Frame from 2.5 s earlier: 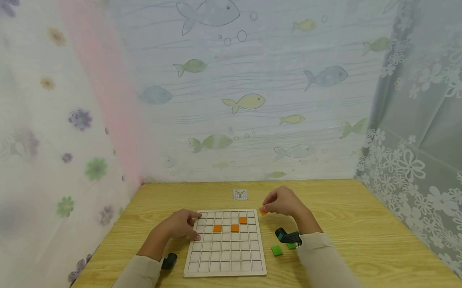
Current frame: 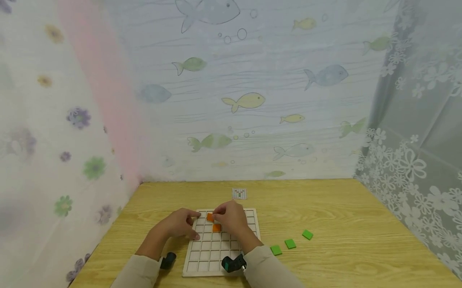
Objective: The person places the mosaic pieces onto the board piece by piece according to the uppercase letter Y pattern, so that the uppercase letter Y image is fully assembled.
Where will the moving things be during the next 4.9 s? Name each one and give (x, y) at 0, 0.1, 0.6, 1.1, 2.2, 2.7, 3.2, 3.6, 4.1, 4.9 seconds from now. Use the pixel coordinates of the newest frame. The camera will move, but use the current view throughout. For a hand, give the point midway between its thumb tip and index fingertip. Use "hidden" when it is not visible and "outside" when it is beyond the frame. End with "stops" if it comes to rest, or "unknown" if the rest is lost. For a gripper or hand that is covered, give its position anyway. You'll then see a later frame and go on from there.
right hand: (211, 215) (210, 215) (209, 215) (209, 216) (209, 219) (212, 215) (216, 213) (222, 212) (238, 213) (272, 219)

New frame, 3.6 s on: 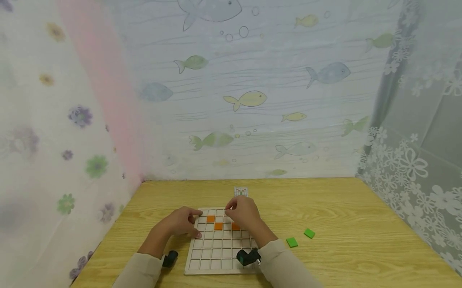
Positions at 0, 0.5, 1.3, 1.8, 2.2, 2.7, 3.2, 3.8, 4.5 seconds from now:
green square tile: (310, 233) (310, 233) (310, 233) (310, 233) (309, 234) (302, 237) (299, 236) (296, 233) (292, 226)
right hand: (224, 211) (239, 212) (274, 218) (301, 227) (307, 233) (301, 236) (299, 236) (296, 232) (289, 224)

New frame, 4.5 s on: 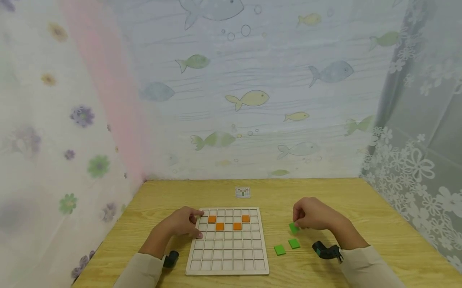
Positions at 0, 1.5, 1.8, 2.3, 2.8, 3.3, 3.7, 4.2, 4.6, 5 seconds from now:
green square tile: (294, 227) (249, 223) (241, 224) (231, 228) (228, 229) (229, 231) (228, 234) stops
right hand: (291, 225) (249, 222) (241, 222) (231, 227) (228, 228) stops

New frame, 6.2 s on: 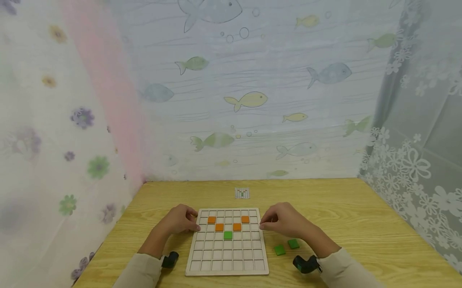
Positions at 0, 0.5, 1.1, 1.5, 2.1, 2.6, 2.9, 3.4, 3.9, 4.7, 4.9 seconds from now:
green square tile: (293, 243) (293, 243) (293, 243) (293, 243) (293, 244) (292, 243) (290, 240) (289, 237) (285, 231) (268, 220) (264, 218)
right hand: (258, 227) (267, 229) (278, 232) (287, 234) (292, 239) (291, 241) (291, 239) (289, 235) (286, 228) (268, 220) (264, 218)

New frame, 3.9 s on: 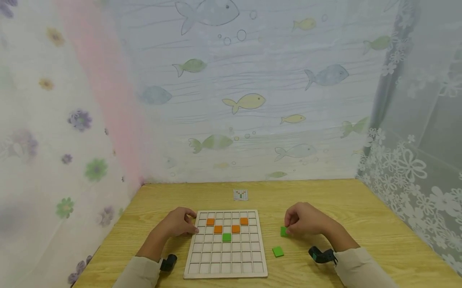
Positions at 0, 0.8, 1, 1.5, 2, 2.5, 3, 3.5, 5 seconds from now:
green square tile: (284, 232) (267, 221) (262, 219) (251, 222) (239, 227) (232, 232) (227, 238) (225, 242) (226, 247)
right hand: (284, 229) (267, 221) (263, 219) (251, 222) (240, 227) (233, 232) (229, 237) (226, 241) (226, 246)

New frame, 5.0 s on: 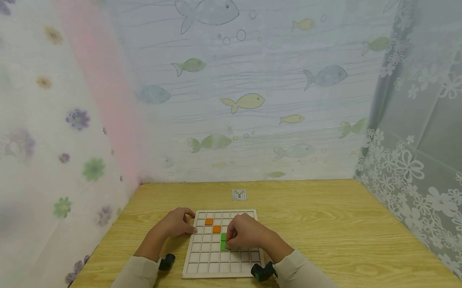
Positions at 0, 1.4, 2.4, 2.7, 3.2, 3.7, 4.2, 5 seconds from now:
green square tile: (276, 251) (276, 251) (276, 251) (276, 251) (275, 251) (274, 251) (273, 245) (257, 233)
right hand: (224, 246) (225, 243) (259, 238) (267, 238) (272, 246) (273, 248) (271, 244) (253, 230)

